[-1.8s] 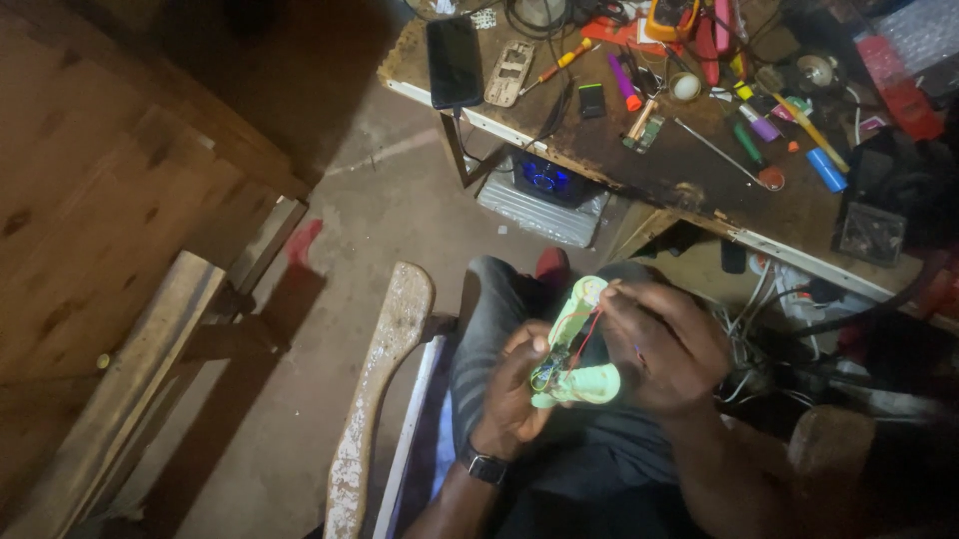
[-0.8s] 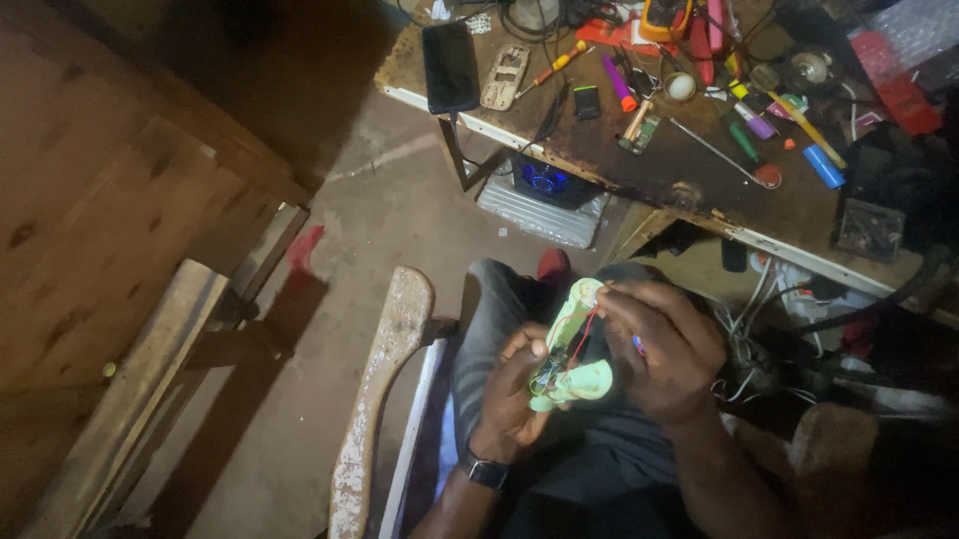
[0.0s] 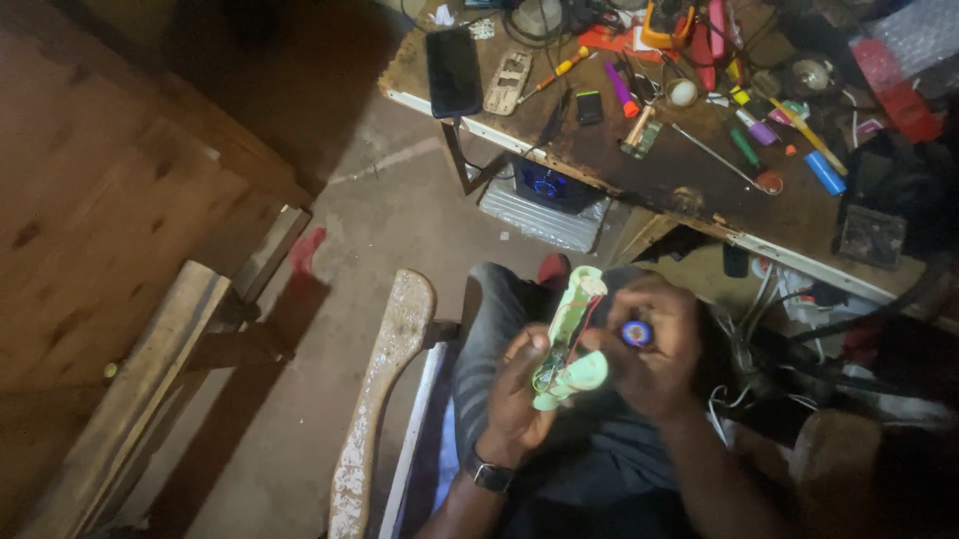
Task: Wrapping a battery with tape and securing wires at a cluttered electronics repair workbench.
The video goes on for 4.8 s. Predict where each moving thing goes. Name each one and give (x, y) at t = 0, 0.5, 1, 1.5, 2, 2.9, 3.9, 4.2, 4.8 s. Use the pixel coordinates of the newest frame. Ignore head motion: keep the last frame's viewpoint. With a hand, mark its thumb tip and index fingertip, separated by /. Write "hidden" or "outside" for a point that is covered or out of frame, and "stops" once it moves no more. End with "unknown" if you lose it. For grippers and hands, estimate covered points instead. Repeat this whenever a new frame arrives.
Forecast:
light green flashlight body: (566, 352) (573, 355) (572, 358) (570, 355) (556, 353) (571, 362) (578, 367) (568, 356) (581, 366)
dark blue cylindrical battery: (635, 334) (638, 339) (641, 343) (643, 348) (660, 328) (655, 343) (647, 352) (678, 332) (663, 357)
left hand: (543, 339)/(552, 348) (550, 339)/(557, 344) (548, 345)/(561, 345) (543, 350)/(555, 342) (536, 351)/(544, 336) (544, 351)/(557, 346) (550, 353)/(555, 345) (542, 347)/(552, 341) (554, 357)/(559, 347)
right hand: (585, 333)/(627, 302) (630, 341)/(569, 318) (603, 353)/(585, 329) (593, 339)/(604, 335) (625, 319)/(623, 281) (619, 306)/(614, 300) (614, 320)/(618, 311) (631, 326)/(646, 321) (614, 346)/(634, 335)

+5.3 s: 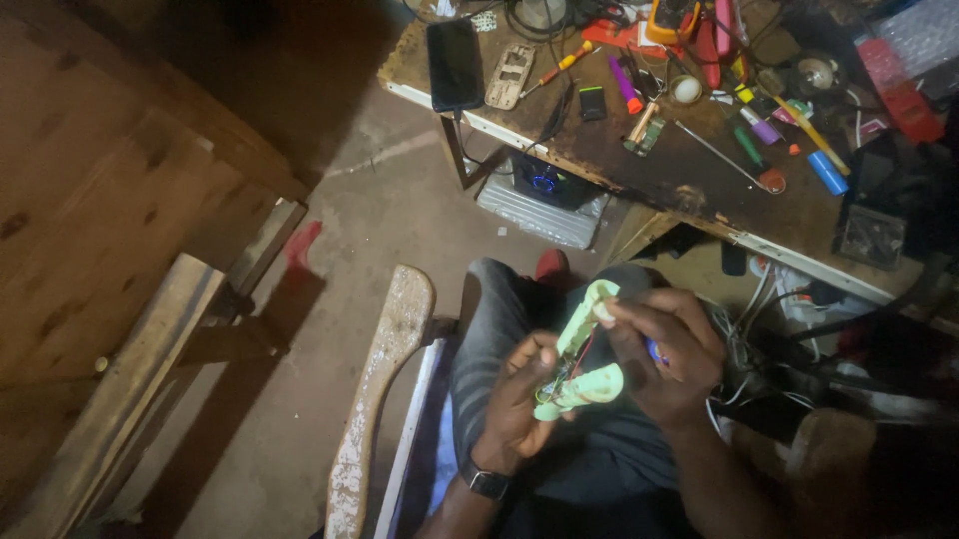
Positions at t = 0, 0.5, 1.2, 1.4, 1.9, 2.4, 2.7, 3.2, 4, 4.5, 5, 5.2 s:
dark blue cylindrical battery: (656, 352) (653, 354) (647, 364) (651, 369) (646, 364) (666, 378) (657, 378) (657, 372) (661, 357) (647, 353) (637, 357) (637, 344)
left hand: (553, 355)/(561, 354) (552, 357)/(565, 359) (556, 359)/(563, 361) (558, 360)/(566, 366) (560, 362)/(566, 365) (558, 367)/(565, 368) (559, 368)/(565, 365) (561, 365)/(568, 364) (567, 364)/(568, 363) (556, 362)/(569, 356) (564, 363)/(589, 354) (557, 361)/(570, 356)
right hand: (619, 318)/(612, 306) (618, 310)/(618, 302) (613, 324)/(619, 307) (616, 331)/(621, 311) (614, 329)/(617, 307) (628, 338)/(631, 337) (619, 357)/(629, 337) (622, 349)/(625, 333) (619, 338)/(629, 315) (608, 318)/(615, 313) (605, 315)/(609, 319) (607, 307)/(608, 312)

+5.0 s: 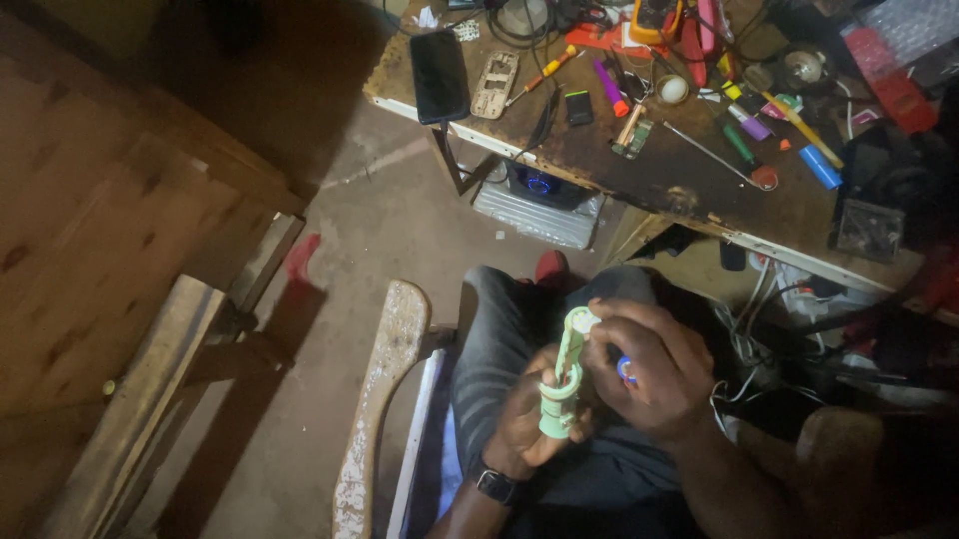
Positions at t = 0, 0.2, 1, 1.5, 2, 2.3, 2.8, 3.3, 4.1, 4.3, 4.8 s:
light green flashlight body: (565, 376) (563, 373) (563, 375) (566, 375) (565, 376) (571, 376) (568, 387) (566, 394) (545, 349) (546, 334) (561, 296)
dark blue cylindrical battery: (626, 370) (626, 357) (636, 363) (625, 360) (614, 356) (618, 354) (622, 362) (610, 335) (594, 299) (596, 287) (684, 252)
left hand: (558, 373)/(584, 363) (552, 370)/(566, 364) (547, 372)/(560, 368) (551, 374)/(557, 373) (553, 374)/(561, 369) (556, 372)/(567, 373) (557, 381)/(579, 377) (548, 388)/(583, 395) (527, 345)/(563, 352) (533, 331)/(567, 336) (545, 299)/(588, 294)
right hand: (593, 328)/(598, 332) (595, 320)/(596, 325) (594, 332)/(594, 318) (595, 326)/(589, 311) (589, 323)/(582, 309) (595, 322)/(585, 307) (589, 329)/(584, 321) (591, 339)/(590, 330) (556, 277)/(559, 270) (571, 272)/(565, 256) (681, 246)/(683, 208)

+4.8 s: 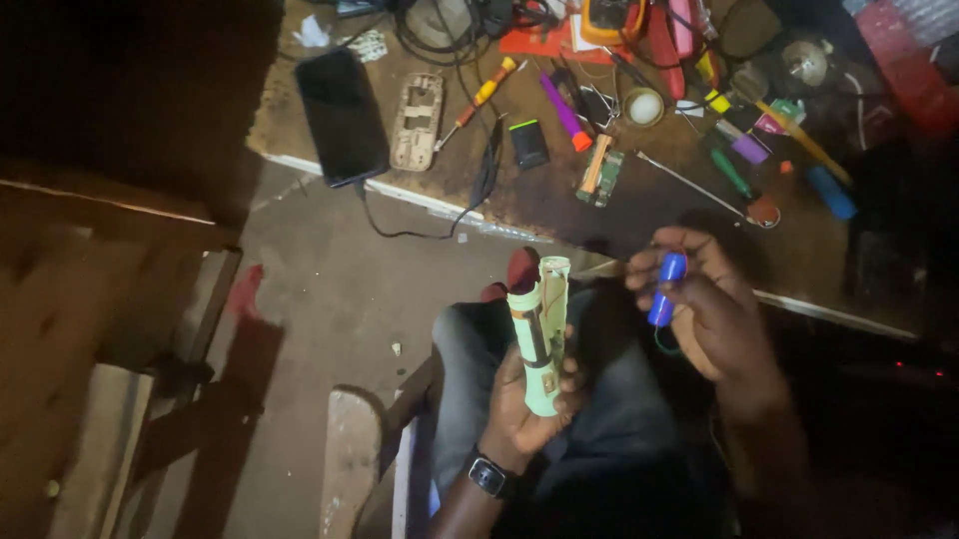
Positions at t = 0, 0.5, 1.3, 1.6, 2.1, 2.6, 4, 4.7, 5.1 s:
light green flashlight body: (541, 338) (566, 314) (567, 308) (570, 307) (579, 307) (573, 304) (579, 288) stops
dark blue cylindrical battery: (667, 289) (621, 272) (603, 259) (601, 245) (598, 241) (593, 235) (582, 257) hidden hidden
left hand: (524, 342)/(570, 334) (551, 318)/(587, 321) (555, 311)/(591, 310) (557, 307)/(590, 308) (565, 306)/(591, 299) (558, 304)/(591, 306) (558, 298)/(577, 293) (562, 291)/(582, 286) (566, 296)/(594, 288)
right hand: (664, 284)/(662, 241) (618, 267)/(630, 244) (596, 274)/(621, 235) (592, 260)/(607, 229) (611, 246)/(627, 220) (600, 257)/(606, 243) (575, 284)/(604, 271) (574, 275)/(603, 261) (586, 265)/(610, 234)

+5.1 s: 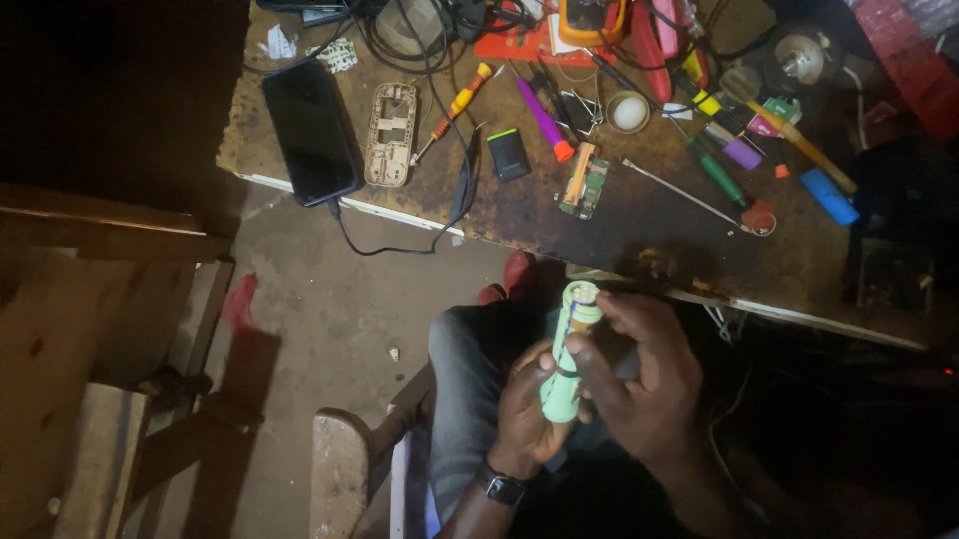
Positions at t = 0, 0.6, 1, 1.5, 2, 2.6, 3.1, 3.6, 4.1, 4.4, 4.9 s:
light green flashlight body: (571, 352) (570, 362) (574, 380) (575, 385) (575, 388) (576, 390) (548, 387) (518, 383) stops
white dome cap: (629, 112) (629, 112) (629, 112) (629, 112) (629, 112) (629, 112) (629, 112) (629, 112) (603, 182) (541, 354) (564, 363)
left hand: (552, 358)/(584, 336) (553, 369)/(579, 354) (554, 381)/(587, 379) (553, 384)/(587, 381) (553, 388)/(574, 378) (586, 447)/(588, 403) (573, 424)/(569, 415) (542, 414)/(527, 419) (522, 395)/(513, 368) (523, 408)/(517, 380) (486, 408)/(497, 378)
right hand: (572, 346)/(600, 306) (576, 346)/(595, 307) (593, 366)/(567, 338) (588, 378)/(573, 351) (588, 385)/(575, 344) (607, 384)/(584, 344) (558, 373)/(541, 344) (630, 126)/(633, 67) (612, 199)/(605, 144) (561, 368)/(525, 335) (596, 362)/(549, 347)

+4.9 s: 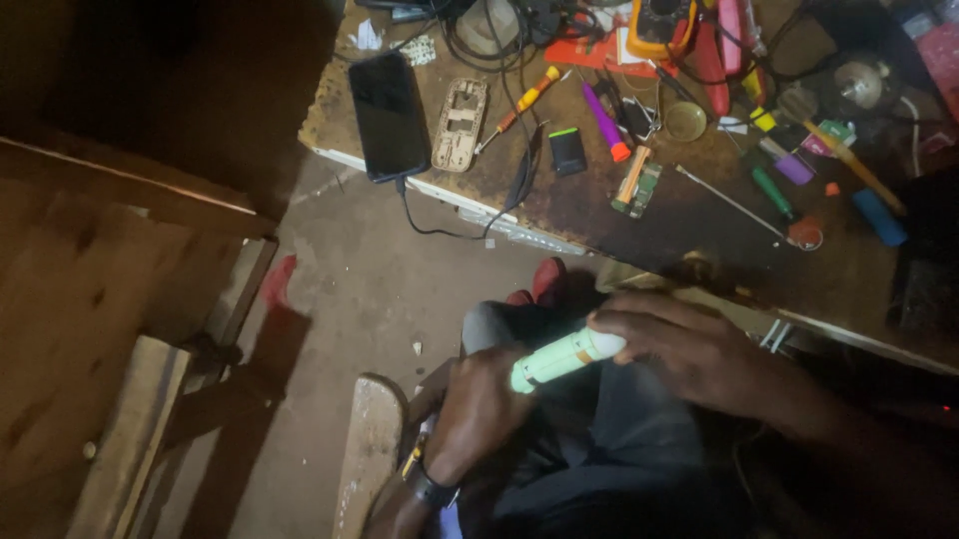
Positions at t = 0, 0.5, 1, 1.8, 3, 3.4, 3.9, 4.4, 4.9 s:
light green flashlight body: (553, 362) (554, 357) (548, 349) (503, 354) (479, 404) (514, 407) (517, 404) (525, 392) (531, 380)
white dome cap: (608, 343) (611, 336) (645, 339) (582, 382) (534, 444) (575, 468) (585, 461) (594, 454) (604, 433)
orange plastic strip: (632, 175) (632, 175) (632, 175) (632, 175) (654, 142) (542, 381) (530, 401) (550, 398) (556, 380)
left hand: (521, 388)/(534, 361) (509, 379)/(520, 360) (435, 335)/(496, 319) (465, 340)/(439, 308) (434, 355)/(435, 345) (465, 344)/(472, 335) (483, 333)/(482, 333) (466, 324)/(467, 321) (451, 322)/(462, 310)
right hand: (638, 347)/(596, 326) (618, 343)/(594, 315) (619, 353)/(609, 322) (557, 390)/(557, 347) (660, 164)/(668, 164) (558, 408)/(559, 389) (550, 455)/(550, 417) (554, 432)/(584, 402) (555, 418)/(582, 386)

